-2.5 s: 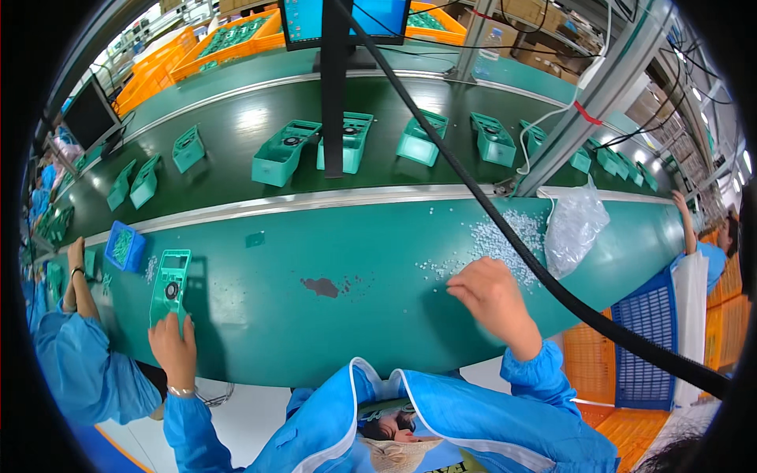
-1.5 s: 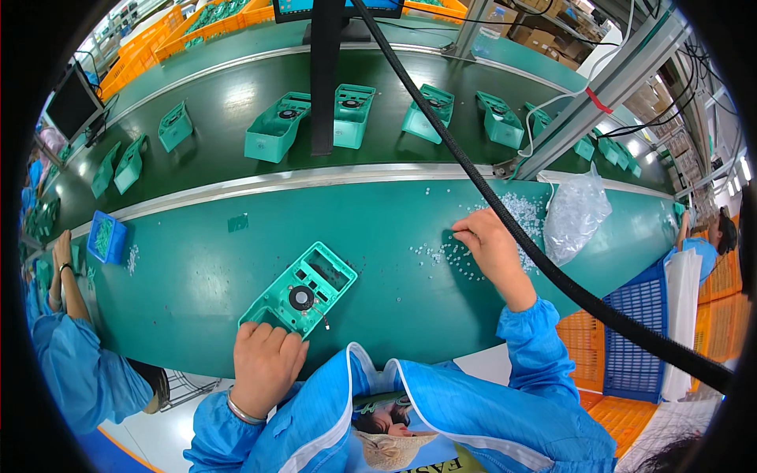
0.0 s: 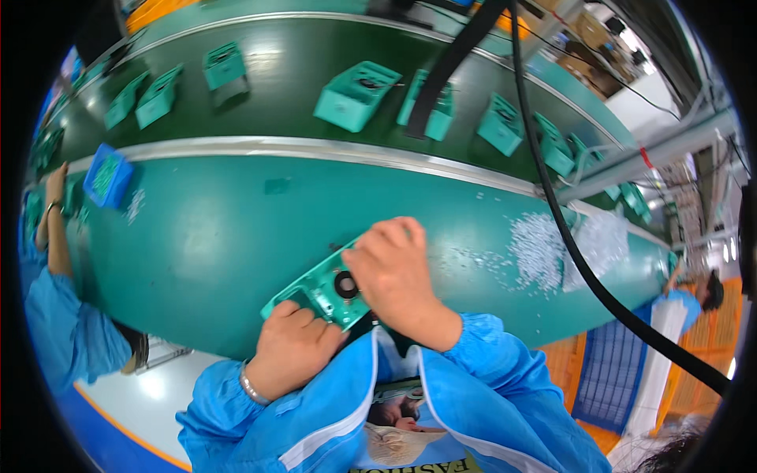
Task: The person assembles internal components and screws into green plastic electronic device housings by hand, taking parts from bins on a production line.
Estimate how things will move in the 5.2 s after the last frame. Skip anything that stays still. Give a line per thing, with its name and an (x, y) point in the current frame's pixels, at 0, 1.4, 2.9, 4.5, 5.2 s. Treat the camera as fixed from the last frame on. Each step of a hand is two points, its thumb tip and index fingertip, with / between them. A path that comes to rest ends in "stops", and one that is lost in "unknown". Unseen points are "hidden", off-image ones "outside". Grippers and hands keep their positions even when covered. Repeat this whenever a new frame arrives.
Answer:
green plastic housing with fan: (331, 287) (338, 290) (328, 290) (373, 65) (381, 87)
green plastic housing with fan: (225, 66) (225, 66) (225, 66) (225, 66) (284, 76)
left hand: (338, 337)/(325, 340) (341, 336)/(323, 343) (335, 331)/(313, 337) (345, 84)/(341, 86) (238, 100)/(225, 109)
right hand: (353, 269)/(350, 256) (484, 251)/(479, 247) (370, 312)/(361, 308) (499, 332)/(505, 327) (502, 285)/(525, 253)

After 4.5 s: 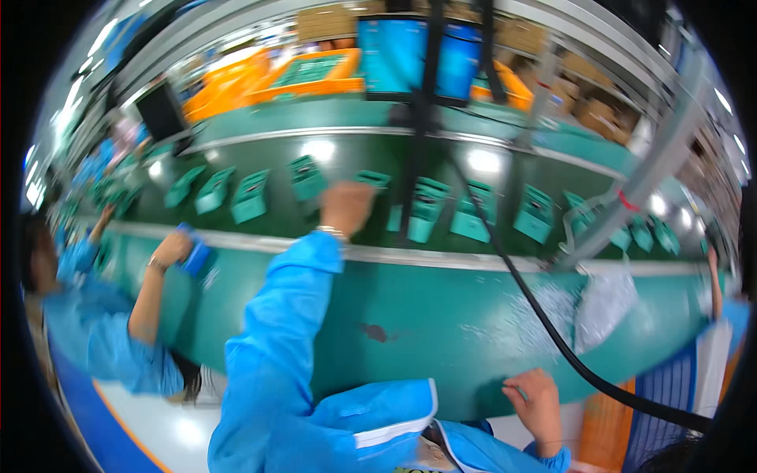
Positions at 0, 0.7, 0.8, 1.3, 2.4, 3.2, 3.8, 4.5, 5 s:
green plastic housing with fan: (368, 187) (382, 206) stops
green plastic housing with fan: (307, 180) (286, 199) (282, 225) (342, 322) (364, 359) (376, 364) stops
left hand: (363, 194)/(361, 196) (281, 209)/(271, 216) (276, 246)/(265, 253) (334, 374)/(325, 375) (344, 412)/(348, 406) (355, 414)/(355, 410) (361, 410)/(355, 408) (347, 410)/(344, 407) (346, 413)/(345, 408)
right hand: (505, 392)/(509, 387) (512, 351)/(531, 319) (497, 351)/(521, 312) (464, 347)/(483, 306) (496, 310)/(497, 304) (394, 340)/(395, 336) (383, 344)/(381, 340) (493, 304)/(493, 299) (497, 304)/(494, 302)

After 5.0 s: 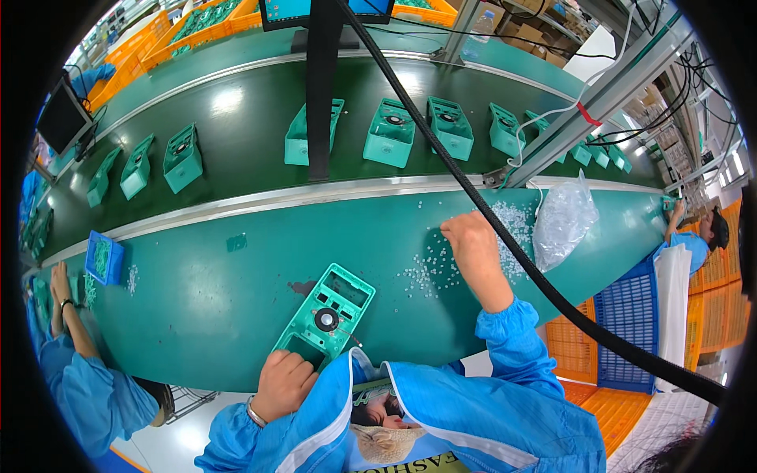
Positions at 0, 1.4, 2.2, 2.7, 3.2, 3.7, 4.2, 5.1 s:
green plastic housing with fan: (324, 322) (276, 332) (268, 346) (297, 343) (281, 205) (295, 133) stops
green plastic housing with fan: (182, 157) (182, 157) (182, 157) (182, 157) (182, 157) (182, 157) (224, 138) (306, 319)
left hand: (313, 384)/(311, 379) (312, 366)/(293, 372) (318, 368)/(305, 367) (334, 340)/(320, 344) (296, 230)/(284, 239) (252, 124)/(240, 116) (231, 150)/(216, 138) (310, 365)/(303, 367)
right hand: (448, 232)/(445, 231) (340, 335)/(336, 329) (337, 327)/(340, 323) (355, 305)/(353, 301) (427, 303)/(424, 291) (465, 246)/(467, 243) (440, 237)/(443, 235) (372, 261)/(375, 257)

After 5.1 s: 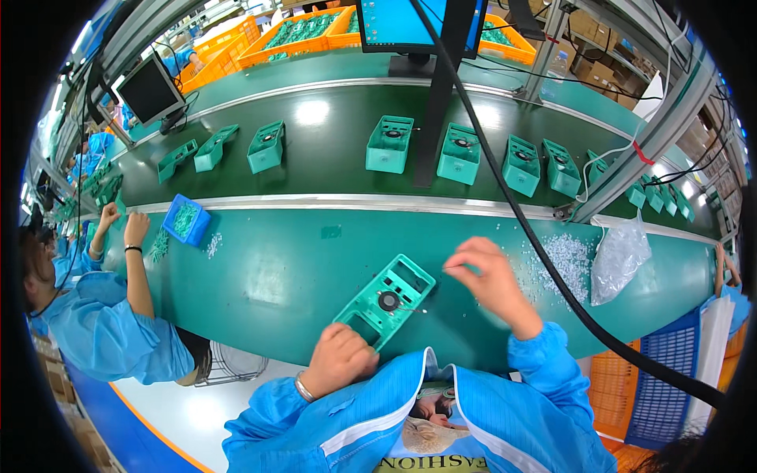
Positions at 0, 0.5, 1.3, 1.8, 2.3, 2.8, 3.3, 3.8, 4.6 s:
green plastic housing with fan: (384, 305) (382, 313) (388, 307) (388, 308) (389, 307) (381, 310) (371, 313) (363, 319) (364, 274)
left hand: (371, 354)/(365, 353) (377, 365)/(375, 362) (367, 363)/(366, 359) (369, 364)/(366, 360) (370, 364)/(367, 359) (367, 365)/(359, 362) (367, 360)/(358, 359) (368, 361)/(358, 359) (356, 325)/(347, 325)
right hand: (450, 269)/(453, 265) (392, 284)/(393, 283) (448, 270)/(446, 257) (500, 254)/(504, 254) (508, 258)/(508, 256) (454, 292)/(451, 287) (408, 329)/(404, 326) (403, 326)/(405, 324) (430, 296)/(428, 286)

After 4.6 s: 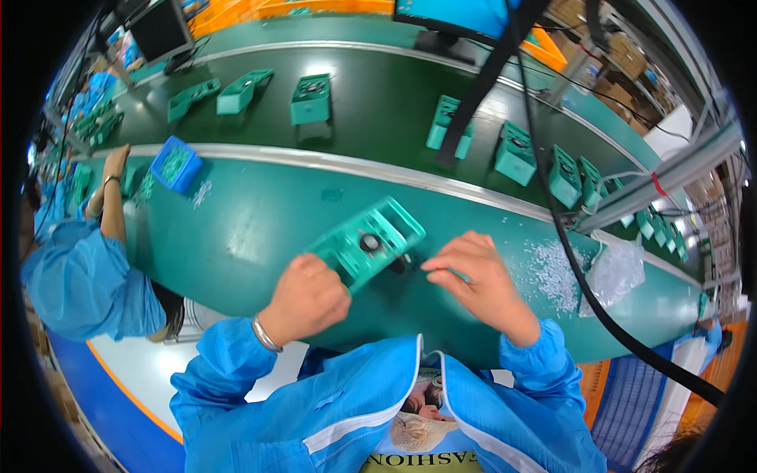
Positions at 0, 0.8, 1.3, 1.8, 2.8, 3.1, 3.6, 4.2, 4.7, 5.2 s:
green plastic housing with fan: (363, 246) (413, 116) stops
green plastic housing with fan: (311, 99) (311, 99) (328, 88) (304, 150) (345, 294) (350, 291) (351, 281) stops
left hand: (342, 300)/(334, 298) (345, 96)/(336, 80) (330, 112)/(317, 108) (295, 199)/(288, 190) (354, 350)/(348, 348) (354, 352)/(349, 350) (339, 343)/(339, 338) (333, 344)/(331, 343) stops
right hand: (428, 279)/(427, 268) (508, 268)/(511, 267) (509, 274)/(507, 270) (501, 272)/(503, 268) (356, 257)/(357, 255) (357, 269)/(353, 261) (360, 278)/(350, 253) (519, 251)/(522, 249) stops

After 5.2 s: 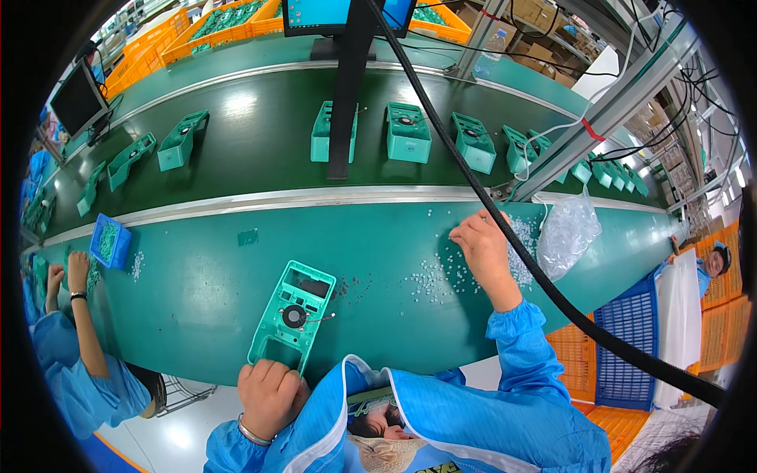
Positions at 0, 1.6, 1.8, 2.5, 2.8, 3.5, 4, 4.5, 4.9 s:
green plastic housing with fan: (292, 319) (282, 327) (279, 327) (284, 310) (265, 168) (299, 124) stops
green plastic housing with fan: (182, 140) (182, 140) (182, 140) (182, 140) (182, 140) (182, 140) (208, 130) (271, 305) (286, 334)
left hand: (297, 383)/(293, 383) (302, 379)/(288, 380) (300, 380)/(287, 380) (284, 368)/(275, 369) (261, 207)/(252, 208) (266, 126)/(258, 110) (213, 150)/(207, 154) (279, 360)/(274, 357) (308, 384)/(307, 372)
right hand: (455, 240)/(456, 237) (331, 334)/(321, 330) (330, 332)/(322, 328) (331, 321)/(324, 312) (456, 231)/(457, 226) (441, 236)/(444, 234) (444, 239)/(446, 236) (343, 275)/(342, 269) (303, 294)/(303, 291)

